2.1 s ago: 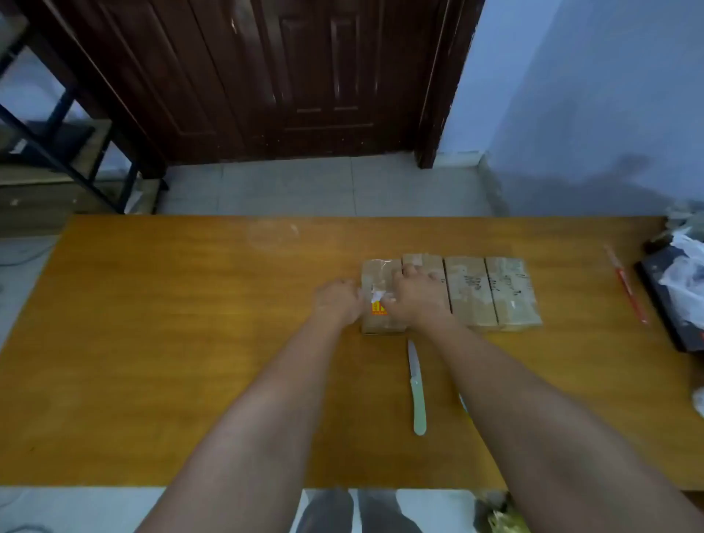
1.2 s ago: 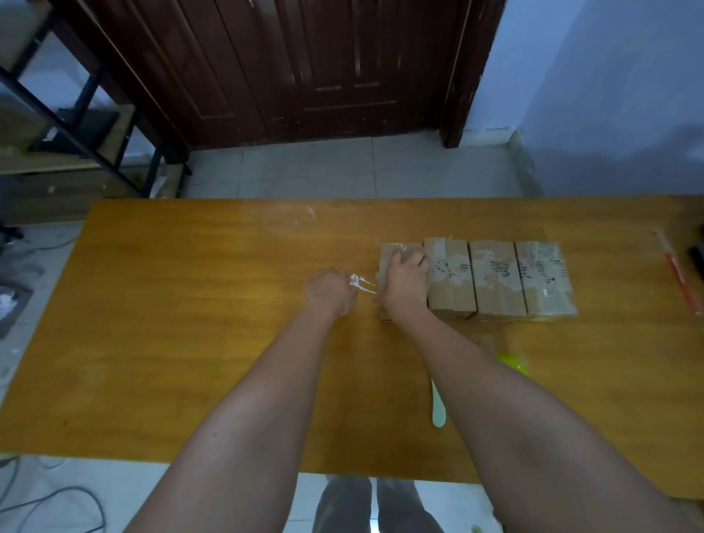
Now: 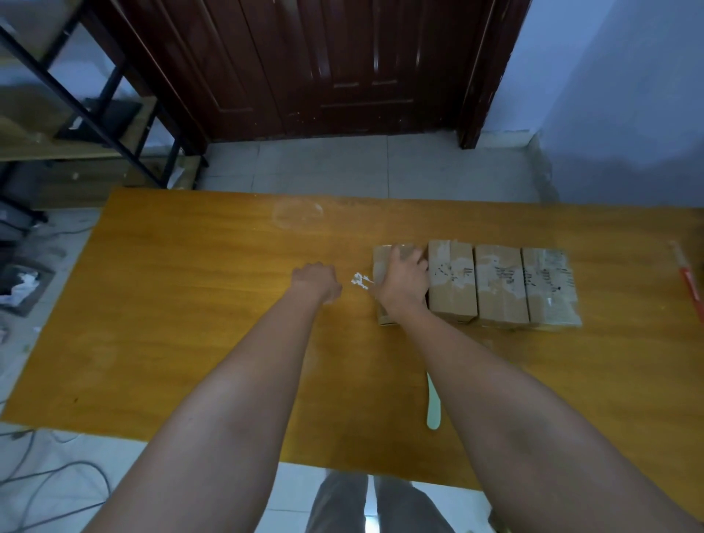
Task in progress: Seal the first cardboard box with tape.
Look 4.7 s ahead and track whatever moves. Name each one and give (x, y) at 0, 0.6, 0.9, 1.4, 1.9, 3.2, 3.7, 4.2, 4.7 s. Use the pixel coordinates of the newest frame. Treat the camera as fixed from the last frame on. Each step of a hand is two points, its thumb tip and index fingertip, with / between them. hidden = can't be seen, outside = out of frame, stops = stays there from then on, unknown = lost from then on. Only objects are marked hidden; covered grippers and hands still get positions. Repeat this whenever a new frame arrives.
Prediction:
cardboard box with yellow and red sticker: (399, 285) (367, 315) (343, 364) (346, 379) (350, 380) (366, 385) (359, 389) stops
yellow tape roll: (509, 376) (509, 376) (509, 376) (509, 376) (509, 376) (442, 361) (429, 357) (433, 363) (447, 363)
left hand: (332, 280)/(323, 274) (291, 324)/(286, 316) (274, 362)/(273, 354) (284, 367)/(283, 359) (337, 329)/(332, 315) (380, 333)/(386, 335) (387, 341)/(392, 339) (394, 367)/(402, 357) (374, 349)/(373, 337)
right hand: (367, 285)/(398, 248) (333, 319)/(374, 278) (313, 360)/(354, 320) (320, 368)/(363, 331) (492, 334)/(535, 332) (424, 365)/(448, 379) (408, 360)/(429, 369) (411, 369)/(437, 376) (415, 367)/(437, 373)

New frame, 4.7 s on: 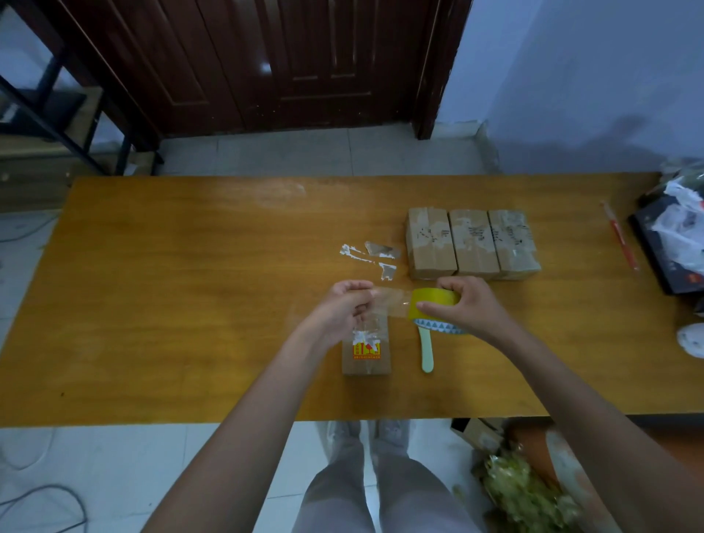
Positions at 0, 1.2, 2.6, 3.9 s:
cardboard box with yellow and red sticker: (366, 337) (366, 337) (358, 333) (333, 329)
yellow tape roll: (437, 310) (414, 322) (402, 330) (451, 324)
left hand: (375, 300)/(373, 290) (332, 324)/(319, 314) (388, 359)/(332, 319) (361, 350)/(306, 317)
right hand: (416, 306)/(435, 310) (422, 328)/(416, 310) (406, 342)/(406, 319) (482, 329)/(463, 310)

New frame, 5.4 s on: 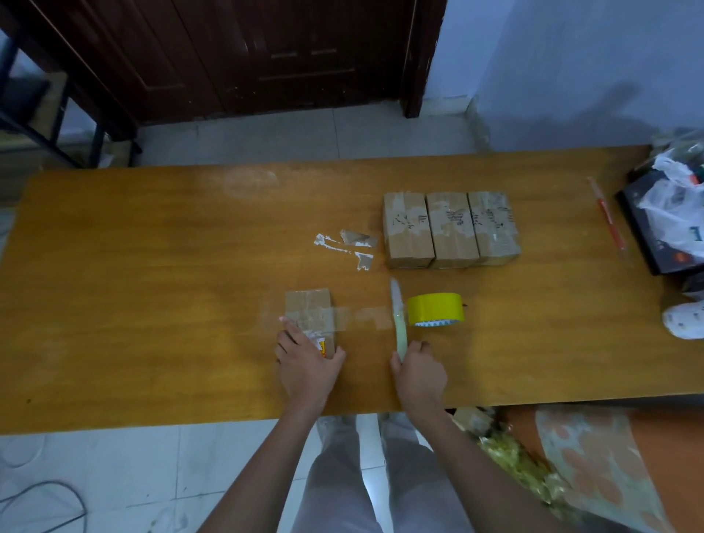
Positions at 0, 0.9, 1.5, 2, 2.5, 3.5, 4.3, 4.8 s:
knife with pale green handle: (398, 319) (428, 400) (369, 340) (346, 333) (341, 329) (347, 336) (355, 295) (352, 259)
left hand: (341, 345)/(279, 320) (344, 346)/(280, 320) (312, 297)/(289, 288) (314, 296)/(300, 294) (314, 296)/(301, 294) (311, 296)/(302, 297) (289, 295)/(291, 292) (290, 295)/(292, 292)
right hand: (393, 350)/(411, 351) (436, 436)/(447, 445) (387, 359)/(385, 376) (349, 352)/(354, 354) (343, 346)/(349, 347) (342, 361)/(353, 356) (352, 311)/(359, 310) (364, 274)/(367, 263)

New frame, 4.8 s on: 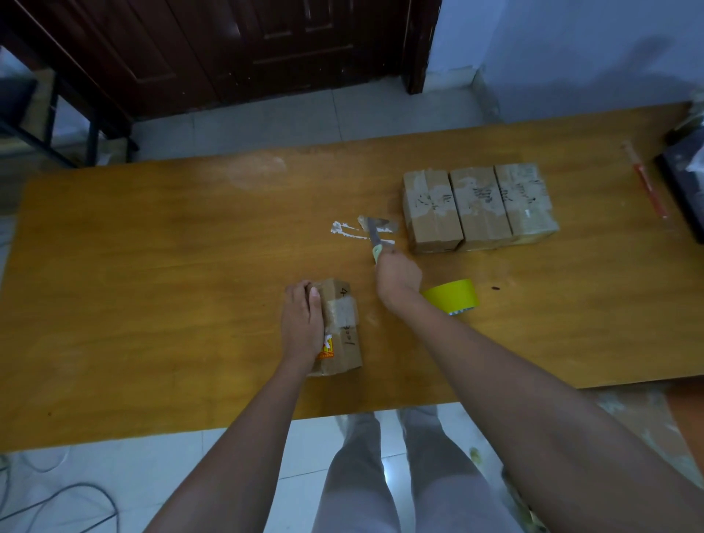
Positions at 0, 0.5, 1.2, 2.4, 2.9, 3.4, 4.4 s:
cardboard box with yellow and red sticker: (333, 327) (333, 327) (351, 321) (364, 315) (361, 310) (375, 311) (383, 283)
left hand: (312, 289)/(312, 285) (313, 289)/(312, 285) (311, 282)/(318, 287) (321, 269)/(335, 278) (316, 266)/(331, 276) (332, 266)/(339, 272) (362, 269)/(361, 253)
right hand: (387, 262)/(389, 250) (398, 269)/(395, 249) (363, 294)/(362, 303) (353, 283)/(372, 293) (357, 283)/(369, 289) (375, 273)/(388, 291) (393, 260)/(381, 279)

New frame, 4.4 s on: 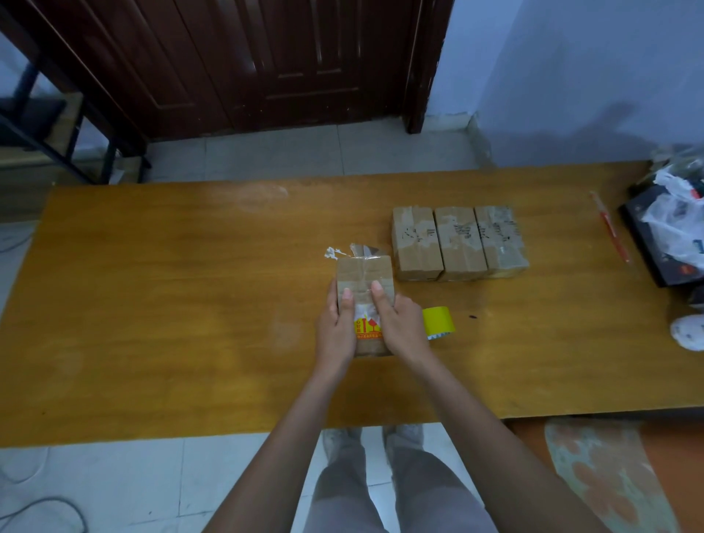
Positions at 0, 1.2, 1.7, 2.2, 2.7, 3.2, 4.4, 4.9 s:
cardboard box with yellow and red sticker: (366, 304) (345, 320) (326, 342) (327, 335) (326, 332) (366, 337) (360, 338) (360, 338)
yellow tape roll: (435, 323) (435, 323) (416, 326) (407, 348) (419, 342) (469, 288) (444, 318) (429, 320)
left hand: (348, 291)/(349, 277) (324, 300)/(335, 306) (317, 328)/(306, 333) (318, 321)/(307, 328) (319, 316)/(303, 321) (354, 318)/(335, 322) (334, 315)/(326, 307) (323, 323)/(324, 324)
right hand: (376, 284)/(365, 301) (387, 296)/(377, 307) (393, 328)/(418, 316) (391, 358)/(416, 349) (412, 339)/(441, 331) (474, 280)/(492, 277) (439, 316)/(461, 315) (420, 318)/(441, 317)

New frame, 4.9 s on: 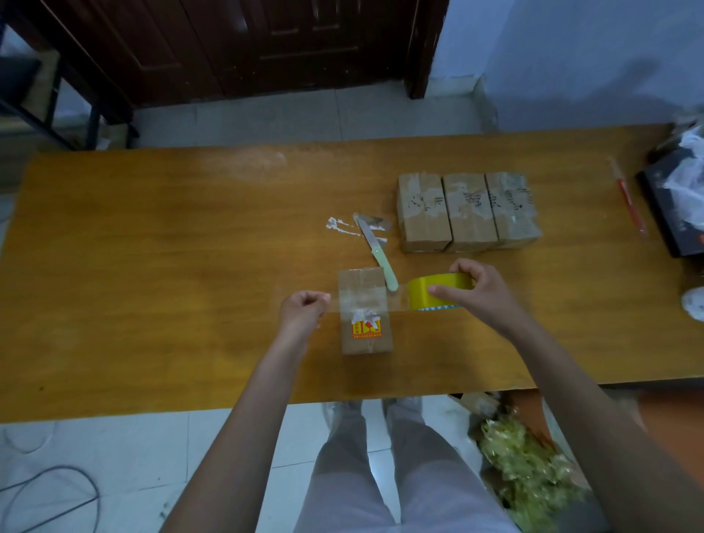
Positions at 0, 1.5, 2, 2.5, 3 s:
cardboard box with yellow and red sticker: (365, 311) (365, 311) (365, 306) (358, 302) (343, 292)
yellow tape roll: (439, 292) (423, 297) (428, 298) (426, 294) (414, 275)
left hand: (327, 296)/(327, 297) (331, 303)/(334, 308) (398, 323)/(339, 293) (389, 323)/(328, 292) (364, 305)/(302, 276)
right hand: (430, 290)/(451, 290) (411, 296)/(435, 296) (417, 294)/(442, 296) (419, 317)/(434, 285) (431, 288)/(426, 260)

